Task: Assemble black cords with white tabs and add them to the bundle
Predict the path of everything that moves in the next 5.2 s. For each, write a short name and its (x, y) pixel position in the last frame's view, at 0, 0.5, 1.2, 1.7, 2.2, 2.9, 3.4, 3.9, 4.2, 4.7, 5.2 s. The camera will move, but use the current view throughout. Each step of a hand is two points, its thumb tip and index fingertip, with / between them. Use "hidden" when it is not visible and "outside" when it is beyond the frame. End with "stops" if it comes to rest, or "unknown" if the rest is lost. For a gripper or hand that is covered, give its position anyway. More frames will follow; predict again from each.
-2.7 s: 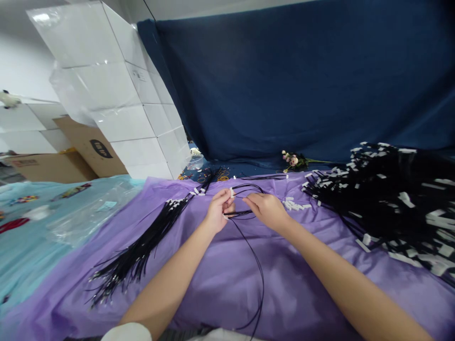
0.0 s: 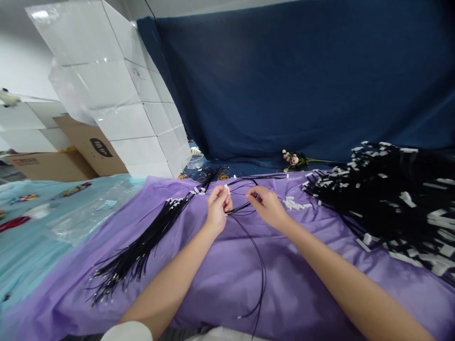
left hand: (229, 188)/(227, 193) (230, 189)/(230, 191) (235, 195)/(236, 192) (232, 189)/(232, 190) (237, 193)/(238, 193) (239, 194)/(241, 195) (238, 194)/(240, 195) (220, 186)/(219, 192) (219, 185)/(219, 191) (226, 188)/(226, 191) (226, 188)/(227, 191)
right hand: (249, 196)/(246, 198) (248, 196)/(247, 200) (248, 197)/(258, 203) (247, 194)/(247, 197) (247, 198)/(243, 197) (246, 201)/(241, 202) (245, 200)/(241, 200) (241, 207)/(239, 205) (236, 217)/(237, 217) (242, 215)/(242, 220) (244, 214)/(242, 217)

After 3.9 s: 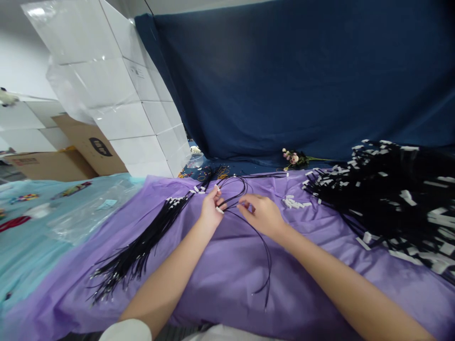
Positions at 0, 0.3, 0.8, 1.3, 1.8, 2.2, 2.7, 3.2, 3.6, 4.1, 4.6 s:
left hand: (219, 185)/(219, 191) (218, 184)/(218, 190) (226, 187)/(225, 190) (226, 187)/(226, 190) (226, 188)/(225, 192) (225, 187)/(225, 191) (226, 188)/(226, 191) (228, 187)/(228, 190) (230, 187)/(230, 187) stops
right hand: (241, 206)/(239, 204) (236, 216)/(236, 216) (241, 214)/(241, 219) (243, 213)/(241, 216) (238, 211)/(237, 211) (254, 193)/(249, 188) (277, 170)/(276, 168) (266, 176)/(263, 177) (250, 194)/(247, 196) stops

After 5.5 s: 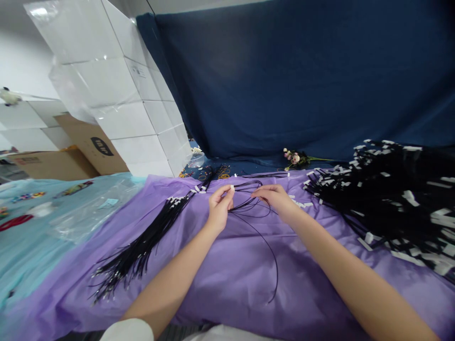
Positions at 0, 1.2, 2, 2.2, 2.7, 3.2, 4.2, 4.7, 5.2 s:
black cords with white tabs: (242, 206) (243, 210) (244, 216) (244, 215) (244, 215) (242, 208) (231, 194) (239, 201) (242, 209)
left hand: (234, 190)/(234, 188) (235, 190)/(237, 189) (239, 192)/(241, 194) (239, 192)/(242, 195) (239, 192)/(241, 194) (230, 187)/(232, 189) (214, 186)/(215, 188) (223, 187)/(222, 190) (233, 188)/(232, 192)
right hand: (253, 194)/(254, 198) (250, 196)/(247, 194) (246, 200)/(248, 202) (247, 199)/(248, 201) (247, 201)/(247, 202) (251, 196)/(248, 189) (274, 177)/(273, 169) (271, 188)/(266, 183) (250, 199)/(246, 200)

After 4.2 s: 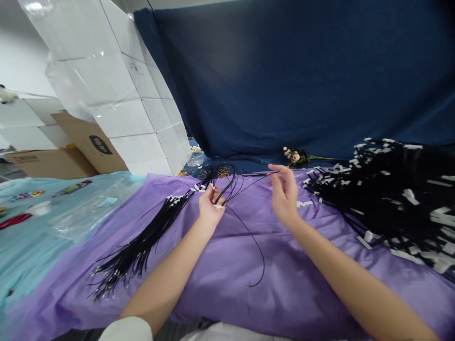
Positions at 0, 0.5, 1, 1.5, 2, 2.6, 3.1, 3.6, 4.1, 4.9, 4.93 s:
black cords with white tabs: (230, 192) (239, 200) (241, 207) (241, 208) (241, 208) (242, 209) (242, 211) stops
left hand: (213, 185)/(215, 187) (222, 185)/(221, 188) (232, 187)/(232, 191) (233, 188)/(234, 190) (234, 189)/(234, 190) (238, 191)/(238, 190) (237, 190)/(238, 190) (239, 192)/(240, 192) stops
right hand: (274, 175)/(272, 167) (270, 187)/(265, 182) (249, 198)/(245, 199) (251, 197)/(247, 199) (252, 198)/(248, 202) (250, 195)/(250, 200) (248, 197)/(244, 194) (246, 198)/(244, 200) stops

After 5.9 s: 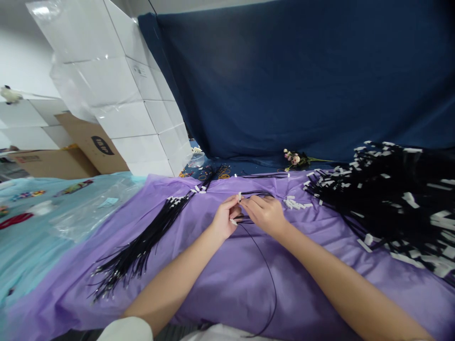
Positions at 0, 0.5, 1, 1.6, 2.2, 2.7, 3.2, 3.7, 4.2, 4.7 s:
black cords with white tabs: (245, 217) (242, 213) (234, 199) (235, 199) (241, 199) (240, 201) (242, 204) (242, 204) (244, 202) (246, 202)
left hand: (241, 196)/(241, 200) (236, 192)/(238, 193) (220, 183)/(222, 189) (222, 183)/(223, 187) (225, 185)/(225, 188) (227, 187)/(227, 190) (231, 189)/(231, 191) (233, 190)/(233, 192) stops
right hand: (245, 203)/(242, 203) (246, 204)/(241, 200) (239, 212)/(230, 209) (236, 214)/(235, 210) (264, 182)/(254, 184) (247, 197)/(242, 204) (250, 217)/(243, 222) (244, 203)/(253, 213) (251, 188)/(256, 197) (256, 185)/(260, 193)

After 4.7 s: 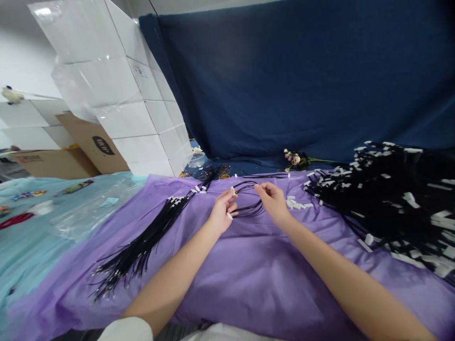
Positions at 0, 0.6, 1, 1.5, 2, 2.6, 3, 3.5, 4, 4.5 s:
black cords with white tabs: (246, 202) (246, 202) (243, 203) (245, 209) (243, 207) (243, 206) (241, 205) (242, 206) (241, 211) (245, 215)
left hand: (235, 189)/(235, 191) (235, 189)/(235, 191) (232, 189)/(231, 191) (240, 199)/(241, 197) (235, 194)/(237, 195) (235, 197)/(237, 198) (233, 197)/(235, 198) (233, 195)/(236, 197) (234, 192)/(234, 202) (237, 199)/(238, 200)
right hand: (256, 185)/(260, 193) (254, 188)/(254, 193) (249, 196)/(247, 199) (253, 195)/(252, 195) (251, 198)/(253, 196) (249, 200)/(251, 198) (245, 205)/(245, 203) (247, 200)/(247, 204) (248, 196)/(248, 201) (255, 202)/(254, 202)

